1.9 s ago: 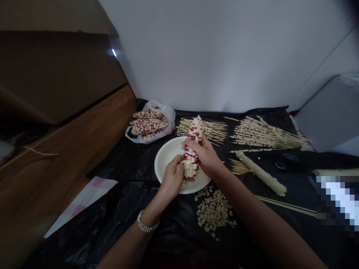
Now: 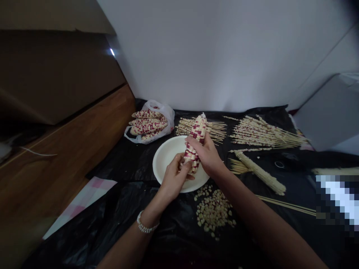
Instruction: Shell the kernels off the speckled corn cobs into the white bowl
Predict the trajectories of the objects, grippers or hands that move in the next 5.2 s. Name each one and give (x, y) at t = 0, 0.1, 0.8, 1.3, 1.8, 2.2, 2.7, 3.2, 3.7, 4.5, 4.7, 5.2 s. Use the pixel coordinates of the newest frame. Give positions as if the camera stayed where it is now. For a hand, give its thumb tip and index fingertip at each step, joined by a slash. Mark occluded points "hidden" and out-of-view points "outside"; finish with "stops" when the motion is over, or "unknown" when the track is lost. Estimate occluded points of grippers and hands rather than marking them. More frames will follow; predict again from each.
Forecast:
purple-and-white speckled corn cob: (195, 144) (193, 144) (189, 145) (189, 145) (190, 145) (188, 145) (191, 145) (185, 148) (195, 145) (192, 146) (190, 147) (196, 140)
left hand: (192, 160)/(191, 156) (191, 160)/(190, 158) (189, 167)/(191, 158) (188, 168)/(190, 158) (189, 162)/(193, 157) (188, 168)/(190, 158) (191, 157)/(192, 157) (188, 162)/(190, 157) (186, 154)/(190, 155) (189, 162)/(192, 158) (188, 168)/(191, 161) (189, 157)/(188, 153)
right hand: (188, 137)/(192, 133) (187, 139)/(190, 134) (182, 142)/(187, 134) (182, 142)/(187, 135) (184, 142)/(188, 135) (182, 143)/(186, 136) (184, 141)/(188, 136) (177, 149)/(182, 136) (190, 136)/(194, 133) (183, 142)/(188, 138) (180, 145)/(186, 139) (186, 139)/(190, 135)

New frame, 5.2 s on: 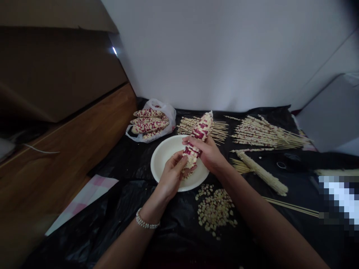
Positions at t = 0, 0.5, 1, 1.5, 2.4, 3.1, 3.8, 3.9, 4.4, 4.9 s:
purple-and-white speckled corn cob: (198, 140) (197, 141) (196, 142) (196, 141) (194, 141) (194, 141) (195, 141) (196, 141) (189, 142) (191, 140)
left hand: (191, 156)/(190, 153) (185, 156)/(184, 153) (185, 160)/(185, 154) (185, 157)/(187, 153) (187, 158)/(179, 150) (187, 158)/(184, 153) (188, 153)/(187, 153) (188, 153)/(187, 153) (180, 161)/(180, 153) (185, 173)/(184, 155)
right hand: (188, 138)/(192, 134) (187, 142)/(189, 138) (186, 143)/(188, 140) (185, 144)/(188, 137) (186, 141)/(188, 138) (182, 144)/(187, 143) (187, 137)/(189, 139) (187, 137)/(189, 139) (177, 152)/(182, 143) (178, 148)/(186, 142)

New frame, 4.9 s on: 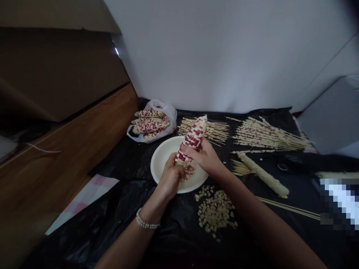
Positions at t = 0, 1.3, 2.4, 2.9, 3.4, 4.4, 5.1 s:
purple-and-white speckled corn cob: (192, 141) (186, 141) (187, 149) (186, 146) (185, 146) (191, 144) (187, 149)
bare pale corn cob: (264, 176) (264, 176) (260, 170) (310, 147) (356, 171) (310, 158) (310, 158)
left hand: (186, 173)/(184, 156) (182, 162)/(182, 165) (190, 154)/(186, 151) (190, 153)/(186, 150) (189, 154)/(185, 150) (184, 160)/(188, 147) (185, 166)/(188, 154)
right hand: (179, 148)/(186, 142) (173, 148)/(187, 137) (248, 164)/(253, 162) (298, 159)/(301, 153) outside (185, 142)/(180, 144) (179, 149)/(180, 147)

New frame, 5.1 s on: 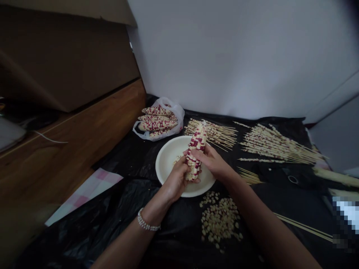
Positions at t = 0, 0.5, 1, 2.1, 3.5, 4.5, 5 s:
left hand: (193, 169)/(196, 157) (199, 160)/(199, 154) (194, 171)/(196, 155) (195, 168)/(195, 158) (192, 165)/(194, 156) (195, 163)/(194, 157) (200, 159)/(196, 158)

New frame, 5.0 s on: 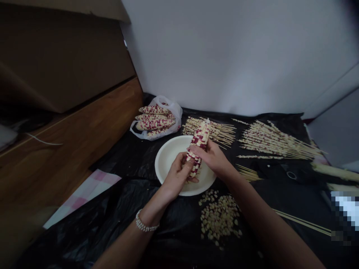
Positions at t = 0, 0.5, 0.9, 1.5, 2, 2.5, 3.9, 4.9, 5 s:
left hand: (197, 158)/(194, 156) (190, 168)/(191, 157) (191, 155)/(192, 154) (193, 162)/(191, 156) (192, 165)/(187, 154) (188, 155)/(187, 153) (187, 161)/(185, 153) stops
right hand: (189, 147)/(192, 143) (184, 153)/(189, 146) (191, 146)/(194, 142) (188, 150)/(192, 144) (191, 144)/(194, 142) (191, 144)/(194, 144) (189, 147)/(193, 144) (187, 148)/(191, 145) (186, 149)/(190, 145)

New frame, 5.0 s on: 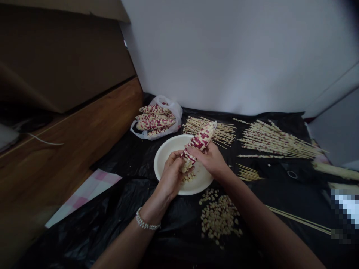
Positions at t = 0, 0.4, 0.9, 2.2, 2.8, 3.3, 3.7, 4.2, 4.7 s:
left hand: (188, 160)/(185, 154) (188, 159)/(185, 154) (193, 156)/(187, 154) (185, 156)/(181, 152) (184, 158)/(182, 153) (185, 162)/(183, 152) (186, 160)/(183, 154) (190, 154)/(185, 153) (186, 172)/(184, 157)
right hand: (186, 148)/(190, 145) (188, 148)/(192, 145) (189, 146)/(194, 143) (188, 147)/(192, 148) (187, 147)/(188, 149) (188, 147)/(189, 149) (187, 148)/(188, 149) (190, 144)/(192, 148) (184, 150)/(189, 152)

